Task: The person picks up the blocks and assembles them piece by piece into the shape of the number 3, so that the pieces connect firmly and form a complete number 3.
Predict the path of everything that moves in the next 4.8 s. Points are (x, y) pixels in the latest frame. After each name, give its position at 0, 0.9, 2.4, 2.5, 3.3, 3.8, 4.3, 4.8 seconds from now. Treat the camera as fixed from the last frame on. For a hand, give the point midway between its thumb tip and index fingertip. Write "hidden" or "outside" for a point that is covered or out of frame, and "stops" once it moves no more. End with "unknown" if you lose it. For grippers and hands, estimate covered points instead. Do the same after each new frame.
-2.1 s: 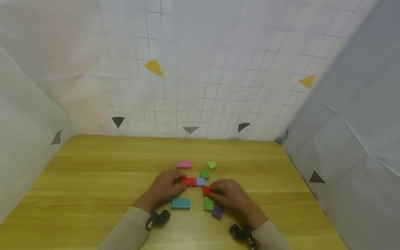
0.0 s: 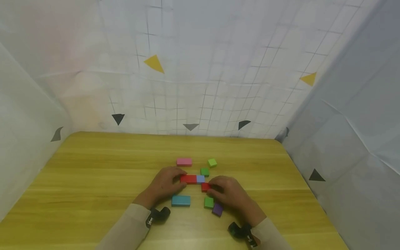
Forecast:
right hand: (212, 188) (217, 182) (215, 202) (214, 203) (212, 206) (212, 203) stops

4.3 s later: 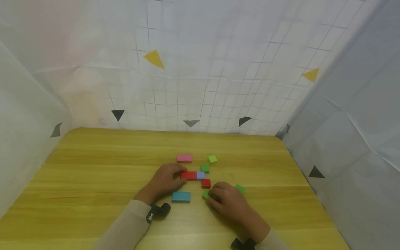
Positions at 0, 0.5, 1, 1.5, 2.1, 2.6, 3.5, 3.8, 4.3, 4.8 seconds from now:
left hand: (191, 175) (191, 175) (191, 175) (191, 175) (191, 175) (191, 174) (182, 179) (182, 182) (181, 193) (183, 197)

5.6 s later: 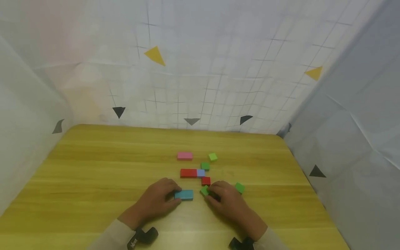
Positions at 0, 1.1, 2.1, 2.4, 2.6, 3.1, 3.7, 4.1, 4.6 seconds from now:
long cyan block: (184, 195) (188, 196) (192, 198) stops
left hand: (185, 196) (189, 197) (193, 199) (194, 200) (194, 199) (196, 199) (195, 199) (196, 199) (205, 214)

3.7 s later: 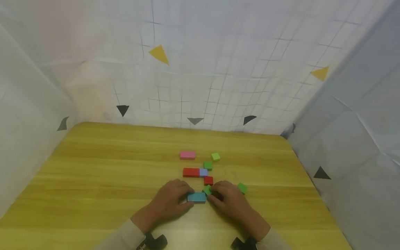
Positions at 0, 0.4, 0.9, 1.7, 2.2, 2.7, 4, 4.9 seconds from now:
left hand: (198, 198) (198, 198) (208, 214) (223, 227) (224, 225) (224, 226) (229, 226) (227, 222)

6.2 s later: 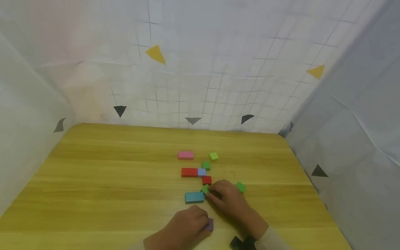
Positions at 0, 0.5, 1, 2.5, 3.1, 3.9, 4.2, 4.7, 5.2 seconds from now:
purple square block: (209, 224) (205, 223) (193, 215) (186, 207) (179, 203) (176, 192) (177, 192) stops
left hand: (215, 228) (209, 230) (198, 222) (192, 211) (185, 209) (180, 196) (181, 196) (183, 194) (185, 194)

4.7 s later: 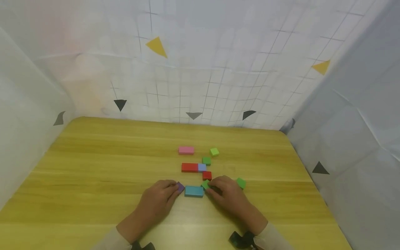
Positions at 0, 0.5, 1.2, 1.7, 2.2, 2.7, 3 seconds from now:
left hand: (184, 190) (185, 190) (185, 189) (184, 189) (180, 182) (181, 173) (183, 171)

